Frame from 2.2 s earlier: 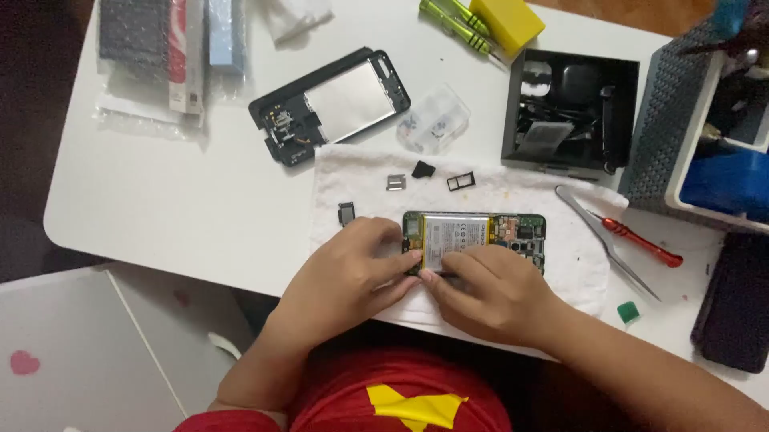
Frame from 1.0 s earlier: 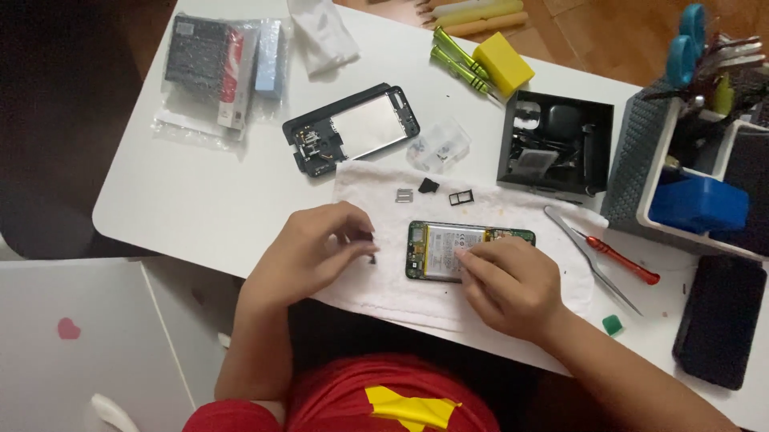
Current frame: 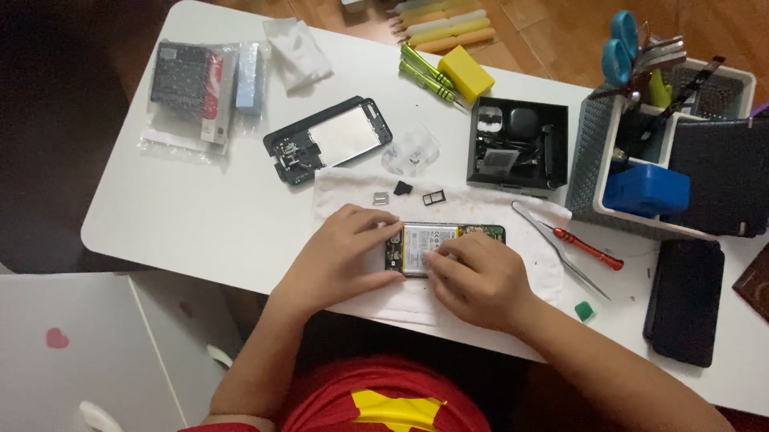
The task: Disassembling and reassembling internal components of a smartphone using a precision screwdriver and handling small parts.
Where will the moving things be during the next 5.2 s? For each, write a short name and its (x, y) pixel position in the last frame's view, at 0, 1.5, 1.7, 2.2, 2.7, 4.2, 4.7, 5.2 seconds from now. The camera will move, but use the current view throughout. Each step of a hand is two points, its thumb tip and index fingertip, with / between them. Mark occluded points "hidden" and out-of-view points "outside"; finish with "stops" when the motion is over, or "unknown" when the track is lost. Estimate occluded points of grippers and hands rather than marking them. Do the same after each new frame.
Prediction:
opened smartphone body: (445, 246) (440, 245) (441, 245) (426, 277) stops
black phone midframe with silver plate: (330, 140) (328, 139) (330, 129) (406, 198) (442, 247) (460, 237) (444, 205) (427, 255)
left hand: (400, 274)/(403, 226) (306, 182)/(295, 141) (295, 165)/(295, 141) (342, 195)/(359, 180) (404, 288)/(414, 217) (414, 272)/(394, 187) (425, 139)/(434, 115) (466, 213)/(475, 182)
right hand: (432, 267)/(428, 259) (428, 277)/(424, 271) (431, 274)/(424, 269) (460, 244)/(483, 186) (468, 280)/(464, 219) (486, 277)/(512, 216) (531, 203)/(544, 156) (466, 279)/(464, 205)

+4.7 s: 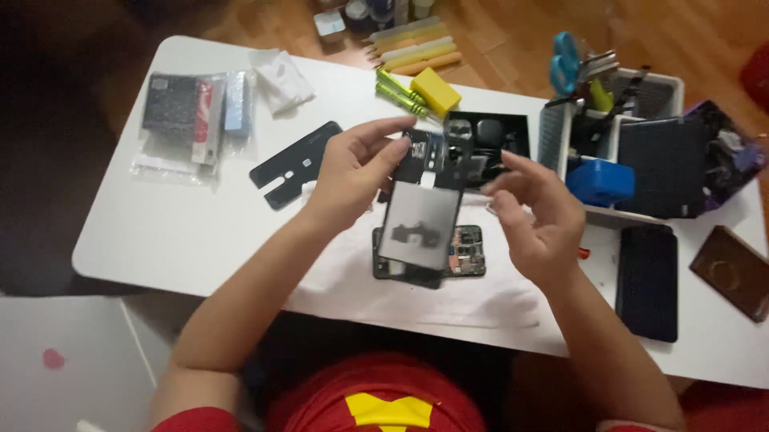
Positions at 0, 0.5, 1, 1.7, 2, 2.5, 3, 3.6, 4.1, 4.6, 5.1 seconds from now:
black phone midframe with silver plate: (423, 206) (411, 254) (405, 256) (414, 248) stops
left hand: (401, 146)/(408, 125) (443, 212)/(450, 183) (440, 218)/(447, 195) (437, 239)/(446, 208) (436, 242)/(447, 210) (436, 248)/(451, 210) (436, 250)/(451, 211) stops
right hand: (497, 195)/(504, 154) (447, 272)/(440, 203) (435, 277)/(437, 212) (436, 274)/(446, 206) (438, 272)/(447, 206) stops

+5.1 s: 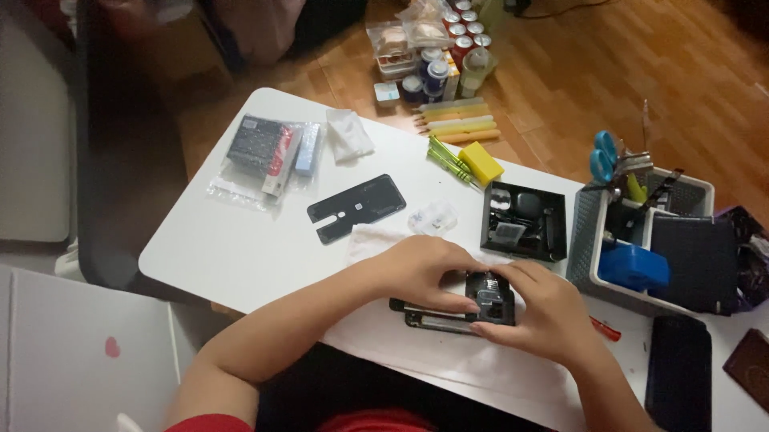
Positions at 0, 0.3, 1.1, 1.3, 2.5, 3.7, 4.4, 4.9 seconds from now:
opened smartphone body: (445, 324) (445, 324) (478, 312) (477, 313) (459, 298) stops
black phone midframe with silver plate: (457, 298) (465, 298) (477, 309) (476, 308) (455, 295) (455, 301) (451, 328) (453, 326)
left hand: (472, 308)/(491, 272) (469, 334)/(486, 269) (479, 339)/(483, 290) (474, 344)/(482, 291) (412, 305)/(441, 278) (402, 282)/(422, 281) (423, 298)/(439, 299) (441, 329)/(449, 296)
right hand: (474, 327)/(488, 269) (484, 327)/(498, 267) (493, 345)/(498, 287) (490, 343)/(496, 284) (473, 330)/(477, 285) (482, 324)/(485, 304) (488, 308)/(472, 297) (483, 306)/(468, 295)

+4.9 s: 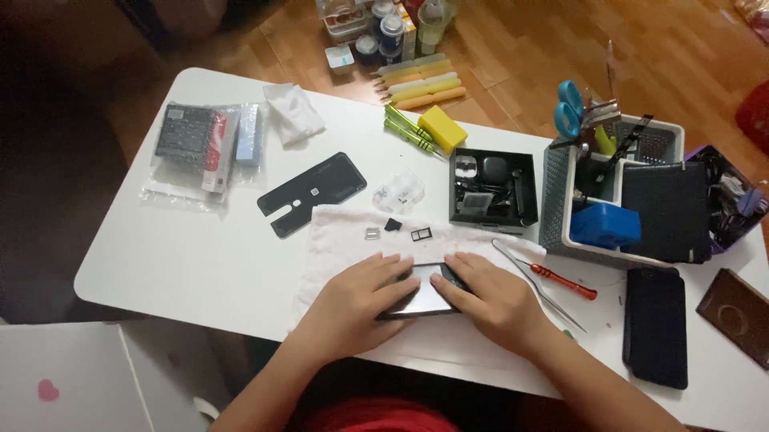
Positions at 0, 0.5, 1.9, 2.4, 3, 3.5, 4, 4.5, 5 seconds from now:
opened smartphone body: (424, 290) (428, 298) (432, 285) (437, 279) (427, 276) (424, 277) (399, 278) (397, 276) (420, 290)
black phone midframe with silver plate: (424, 313) (427, 295) (431, 279) (436, 273) (427, 270) (424, 272) (399, 276) (397, 274) (419, 288)
left hand: (413, 317)/(417, 283) (417, 327)/(417, 288) (420, 299)/(420, 281) (419, 286)/(426, 271) (397, 283)/(406, 269) (401, 284)/(411, 271) (386, 282)/(387, 273) (381, 278)/(383, 272) (395, 335)/(400, 284)
right hand: (454, 287)/(437, 279) (438, 325)/(443, 273) (463, 295)/(452, 278) (457, 279)/(449, 272) (457, 275)/(446, 266) (448, 272)/(443, 276) (422, 270)/(414, 267) (416, 269)/(409, 264) (453, 315)/(447, 265)

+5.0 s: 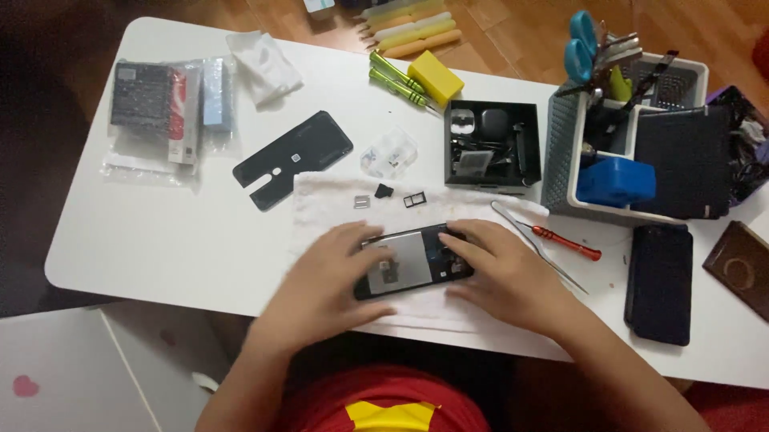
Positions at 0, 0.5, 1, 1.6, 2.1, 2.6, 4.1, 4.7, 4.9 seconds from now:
red precision screwdriver: (562, 241) (562, 241) (556, 237) (502, 204) (452, 173) (435, 170) stops
left hand: (388, 309)/(392, 257) (416, 288)/(416, 246) (420, 290)/(416, 248) (398, 274)/(409, 274) (394, 269)/(423, 244) stops
right hand: (450, 285)/(442, 233) (456, 286)/(453, 219) (565, 256)/(570, 257) (547, 243)/(531, 211) (442, 171)/(431, 155) (421, 164)/(417, 164) (419, 161)/(416, 166) (421, 160)/(418, 164) (425, 159)/(422, 163)

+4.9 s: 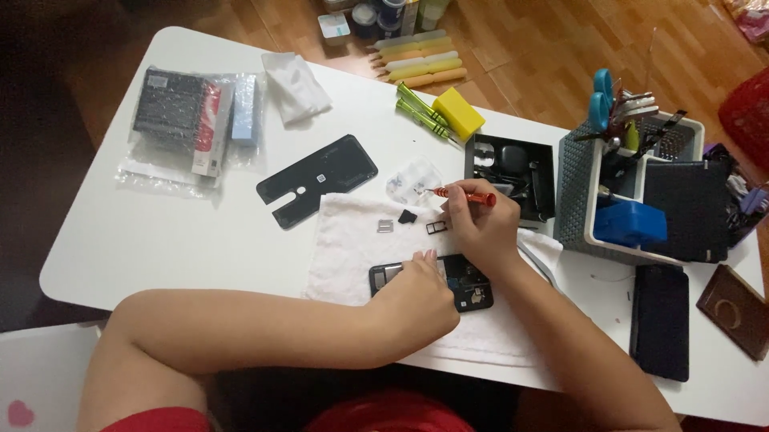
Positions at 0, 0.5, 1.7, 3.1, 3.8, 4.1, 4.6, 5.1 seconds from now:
red precision screwdriver: (464, 196) (464, 196) (551, 271) (536, 278) stops
left hand: (416, 290)/(440, 269) (421, 291)/(441, 268) (412, 287)/(442, 269) (413, 303)/(430, 290) stops
right hand: (456, 188)/(450, 191) (454, 188)/(449, 191) (548, 260)/(537, 267) (529, 269)/(520, 277) stops

